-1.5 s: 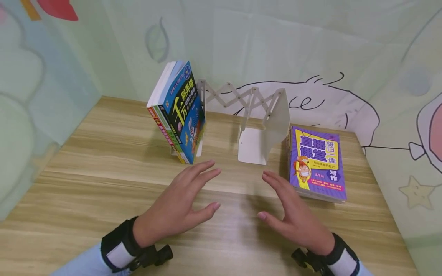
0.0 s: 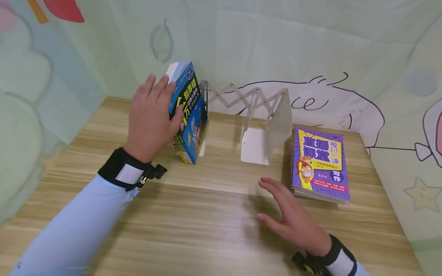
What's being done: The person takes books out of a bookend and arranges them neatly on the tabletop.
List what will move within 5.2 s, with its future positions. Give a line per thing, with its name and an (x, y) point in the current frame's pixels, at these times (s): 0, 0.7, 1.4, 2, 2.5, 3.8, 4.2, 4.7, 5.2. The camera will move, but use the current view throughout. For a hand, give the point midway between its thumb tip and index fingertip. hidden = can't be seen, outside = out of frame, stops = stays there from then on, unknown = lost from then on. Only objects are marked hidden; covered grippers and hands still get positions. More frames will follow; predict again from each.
blue book with rabbit cover: (189, 112) (187, 112) (185, 118) (184, 127) (205, 172) (234, 213) (234, 205) (237, 200) (232, 207)
left hand: (171, 97) (166, 102) (169, 130) (163, 149) (169, 185) (197, 207) (193, 177) stops
right hand: (250, 197) (250, 200) (250, 201) (252, 201) (253, 199) (252, 214) (255, 210) (255, 201) (249, 206)

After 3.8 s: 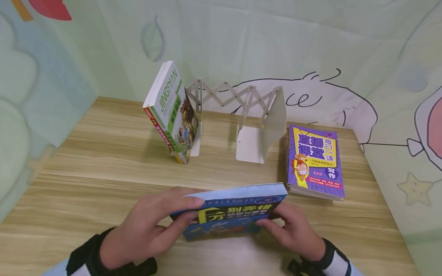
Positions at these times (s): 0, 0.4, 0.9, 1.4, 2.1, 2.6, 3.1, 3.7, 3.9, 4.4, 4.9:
blue book with rabbit cover: (229, 214) (230, 205) (232, 200) (227, 207) stops
left hand: (191, 209) (187, 178) (187, 175) (188, 175) (192, 177) (196, 176) (192, 169) (159, 110) (159, 97) (156, 100) (157, 101)
right hand: (248, 214) (251, 209) (251, 200) (245, 205) (254, 193) (258, 186) (260, 187) (255, 190) (254, 192) (251, 196) (249, 197)

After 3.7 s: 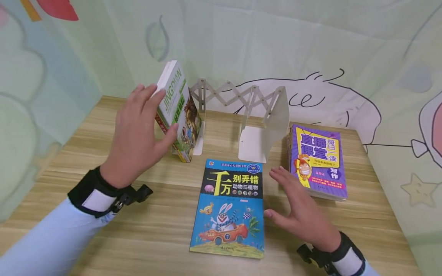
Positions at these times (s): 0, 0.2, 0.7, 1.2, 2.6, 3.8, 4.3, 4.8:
white and green JINGDIAN book: (179, 111) (179, 111) (181, 111) (180, 111) (178, 117) (174, 130) (184, 163) (214, 206)
left hand: (163, 109) (163, 96) (160, 99) (161, 101) (166, 136) (154, 148) (154, 178) (173, 218)
right hand: (258, 190) (256, 191) (253, 195) (251, 196) (251, 199) (251, 202) (252, 198) (245, 204)

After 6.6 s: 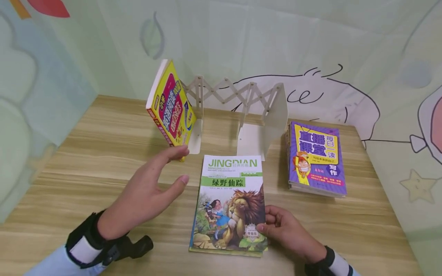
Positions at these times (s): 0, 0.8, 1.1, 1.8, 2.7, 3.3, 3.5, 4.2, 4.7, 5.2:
yellow and pink English reading book: (172, 108) (172, 108) (172, 108) (172, 108) (175, 111) (175, 111) (174, 111) (172, 112) (168, 118) (161, 132)
left hand: (181, 162) (183, 163) (182, 161) (176, 149) (159, 92) (160, 100) (159, 100) (158, 109) (153, 125) (142, 142)
right hand: (247, 220) (254, 212) (256, 197) (251, 191) (247, 197) stops

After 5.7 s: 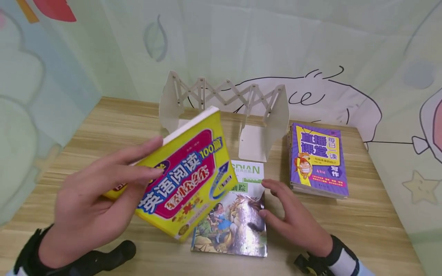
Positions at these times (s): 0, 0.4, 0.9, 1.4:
yellow and pink English reading book: (178, 177) (206, 213) (217, 214) (233, 198)
left hand: (146, 178) (170, 211) (188, 192) (176, 160)
right hand: (252, 195) (247, 206) (250, 216) (257, 207)

